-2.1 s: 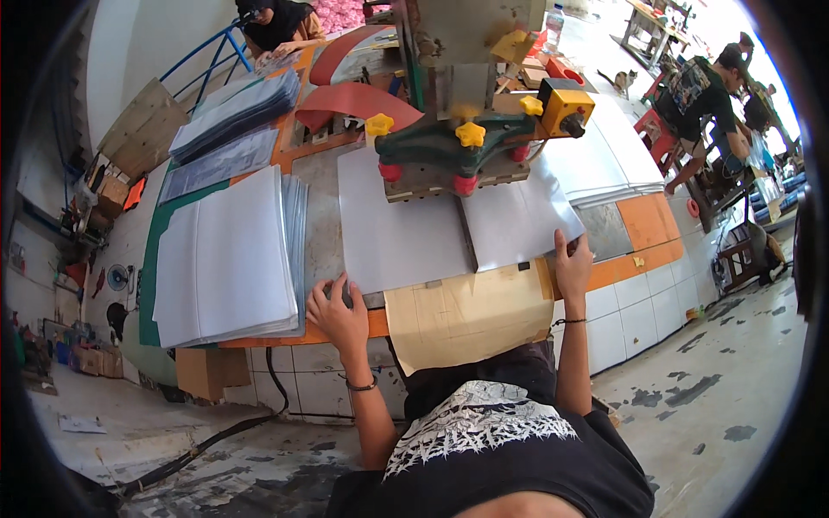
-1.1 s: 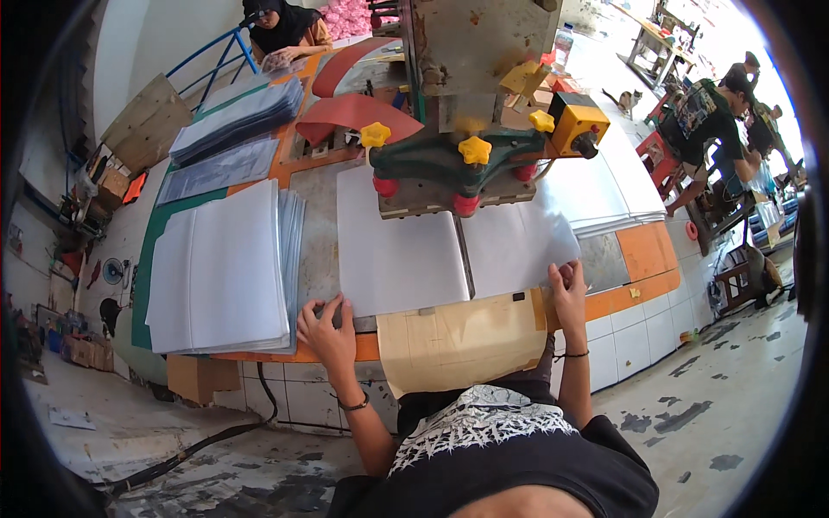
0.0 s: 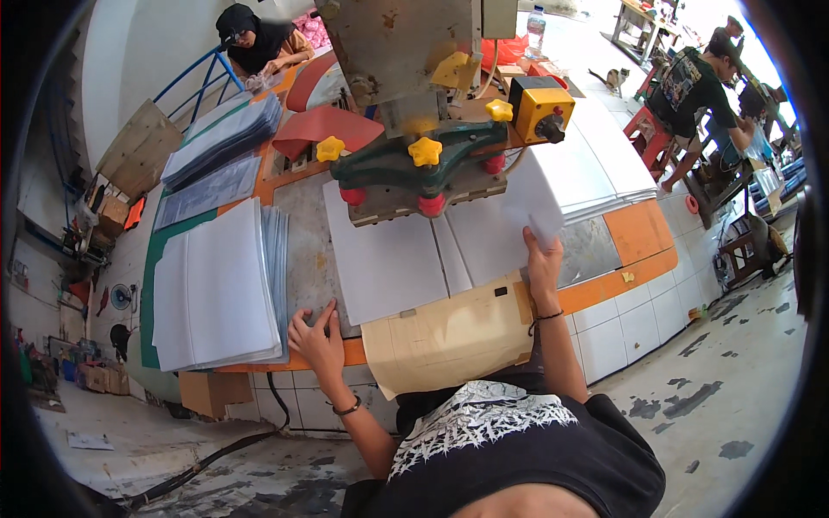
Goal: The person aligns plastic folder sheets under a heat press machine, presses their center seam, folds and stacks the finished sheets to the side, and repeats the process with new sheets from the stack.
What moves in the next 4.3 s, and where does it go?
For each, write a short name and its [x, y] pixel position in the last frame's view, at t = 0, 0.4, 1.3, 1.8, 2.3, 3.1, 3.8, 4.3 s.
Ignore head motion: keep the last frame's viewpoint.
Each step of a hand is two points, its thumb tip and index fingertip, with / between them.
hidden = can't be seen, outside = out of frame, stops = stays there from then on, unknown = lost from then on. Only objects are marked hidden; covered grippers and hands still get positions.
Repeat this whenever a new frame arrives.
translucent white plastic folder sheet: [443, 231] [442, 230] [593, 166] [598, 154] [593, 157] [587, 162] stops
left hand: [335, 310]/[331, 299] [333, 311]/[331, 299] [332, 312]/[331, 298] [331, 311]/[329, 300] [329, 311]/[327, 302] [270, 323]/[246, 321] [259, 328]/[250, 323] [283, 326]/[277, 323]
right hand: [527, 224]/[528, 216] [533, 222]/[536, 209] [661, 169]/[671, 165] [657, 168]/[668, 167] [657, 164]/[668, 166] [647, 219]/[651, 216] [619, 245]/[618, 243] [619, 250]/[618, 243]

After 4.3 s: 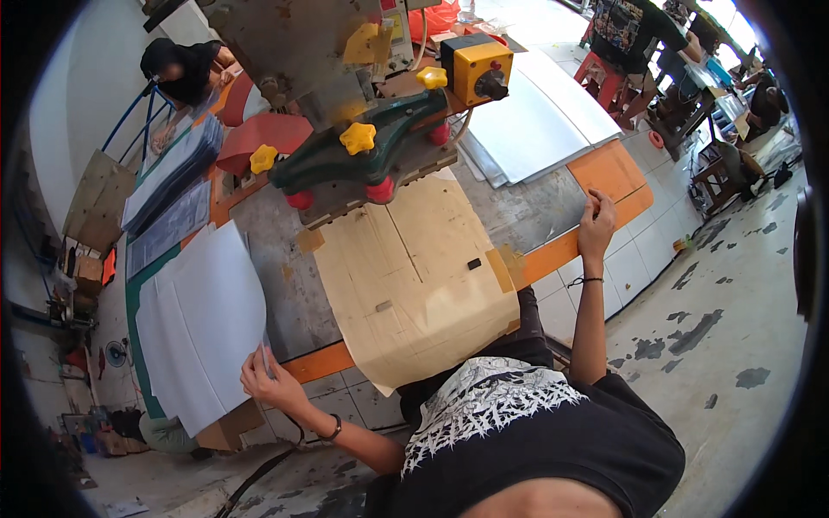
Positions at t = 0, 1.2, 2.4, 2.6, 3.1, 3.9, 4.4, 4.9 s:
translucent white plastic folder sheet: [205, 324] [231, 319] [291, 354] [293, 352] [344, 311] [396, 237] [401, 232] [397, 223]
left hand: [267, 345]/[261, 343] [312, 326]/[303, 307] [253, 437]/[258, 425] [262, 442]/[257, 418] [296, 374]/[275, 354] [317, 306]/[310, 311] [320, 302]/[312, 305] [317, 295]/[301, 295]
right hand: [593, 198]/[590, 191] [569, 233]/[581, 234] [395, 343]/[401, 355] [405, 337]/[406, 344] [475, 293]/[466, 280] [524, 207]/[528, 187] [524, 209]/[521, 203] [515, 200]/[509, 192]

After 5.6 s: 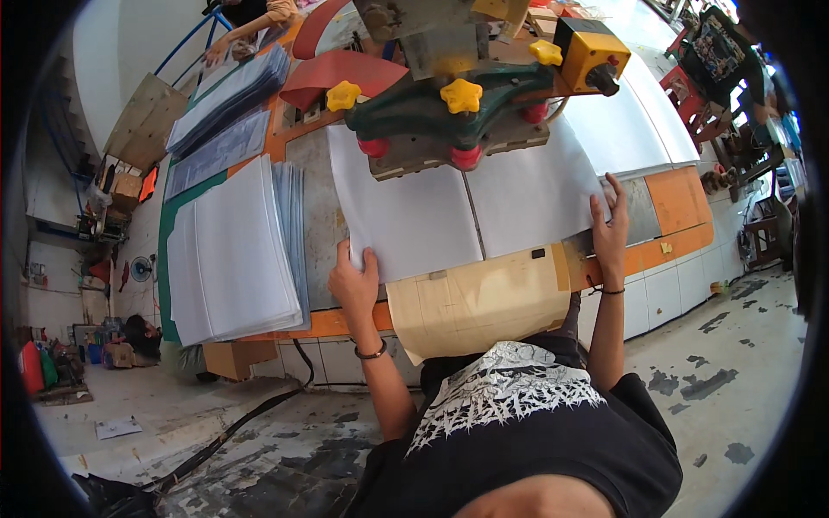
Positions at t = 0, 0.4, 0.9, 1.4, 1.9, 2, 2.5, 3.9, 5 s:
right hand: [593, 191]/[603, 173] [579, 189]/[586, 178] [594, 193]/[596, 186] [593, 197]/[600, 181] [585, 199]/[588, 184] [585, 197]/[587, 182] [583, 195]/[583, 185] [585, 195]/[586, 189] [589, 197]/[588, 192]

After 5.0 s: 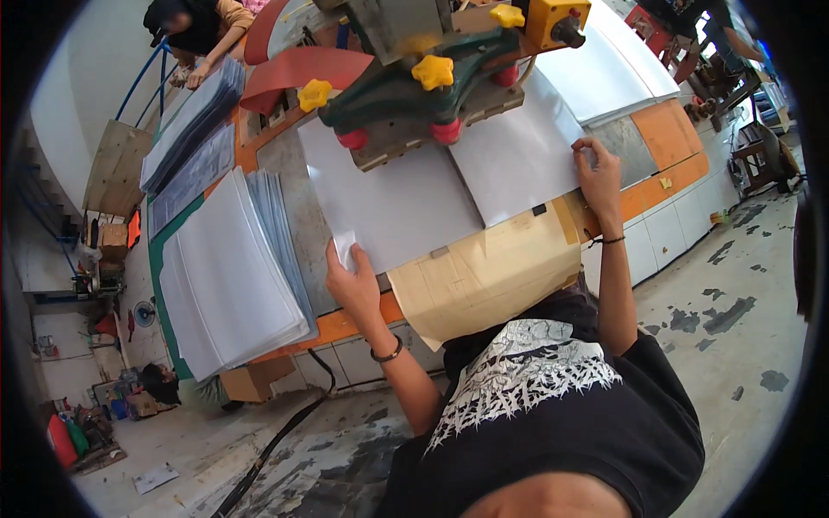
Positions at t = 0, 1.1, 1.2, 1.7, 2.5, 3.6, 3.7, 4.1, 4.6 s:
left hand: [355, 241]/[337, 233] [357, 242]/[338, 235] [356, 242]/[337, 235] [350, 243]/[337, 239] [319, 211]/[312, 211] [312, 167]/[318, 176] [309, 164]/[316, 172] [313, 169]/[309, 166] [305, 167]/[313, 178]
right hand: [578, 148]/[577, 144] [572, 153]/[570, 147] [572, 152]/[570, 147] [572, 149]/[568, 145] [572, 128]/[573, 114] [538, 76]/[544, 66] [539, 76]/[549, 73] [536, 79]/[537, 76] [539, 72]/[538, 60]

